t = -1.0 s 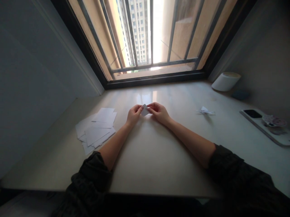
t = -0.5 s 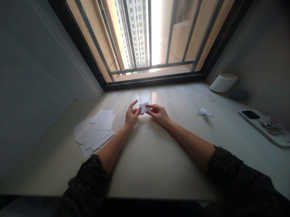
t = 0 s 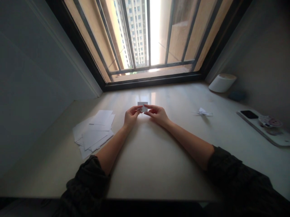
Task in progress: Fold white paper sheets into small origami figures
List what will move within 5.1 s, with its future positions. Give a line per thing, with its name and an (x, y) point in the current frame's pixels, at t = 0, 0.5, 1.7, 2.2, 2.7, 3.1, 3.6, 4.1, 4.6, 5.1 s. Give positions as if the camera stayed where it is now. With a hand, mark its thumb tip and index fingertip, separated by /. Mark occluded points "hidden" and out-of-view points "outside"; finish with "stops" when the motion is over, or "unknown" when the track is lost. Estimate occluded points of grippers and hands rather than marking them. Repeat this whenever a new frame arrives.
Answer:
right hand: (145, 113)/(144, 106) (146, 115)/(143, 107) (148, 108)/(147, 108) stops

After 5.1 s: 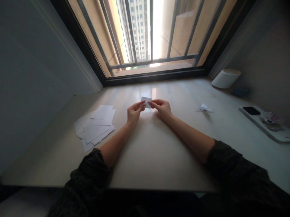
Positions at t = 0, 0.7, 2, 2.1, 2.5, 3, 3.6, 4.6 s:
left hand: (146, 105)/(145, 101) (145, 104)/(144, 101) (147, 106)/(142, 99) (147, 106)/(142, 99) (147, 105)/(142, 98) (146, 105)/(142, 99) (148, 103)/(148, 107) (149, 105)/(142, 94)
right hand: (149, 102)/(150, 103) (149, 103)/(150, 103) (149, 103)/(156, 104) (150, 103)/(157, 104) (150, 103)/(155, 100) (150, 103)/(156, 100) (151, 106)/(150, 105) (150, 103)/(149, 99)

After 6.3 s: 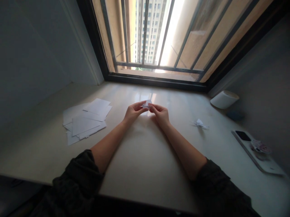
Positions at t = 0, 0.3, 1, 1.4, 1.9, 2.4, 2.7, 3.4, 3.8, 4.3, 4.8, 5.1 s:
left hand: (148, 109)/(147, 102) (145, 105)/(144, 106) (146, 106)/(144, 106) (146, 105)/(143, 106) (145, 105)/(142, 106) (146, 105)/(139, 107) (146, 106)/(139, 107) (147, 107)/(138, 107) (145, 105)/(138, 105) (144, 105)/(138, 104) (145, 106)/(138, 97) (146, 108)/(146, 102)

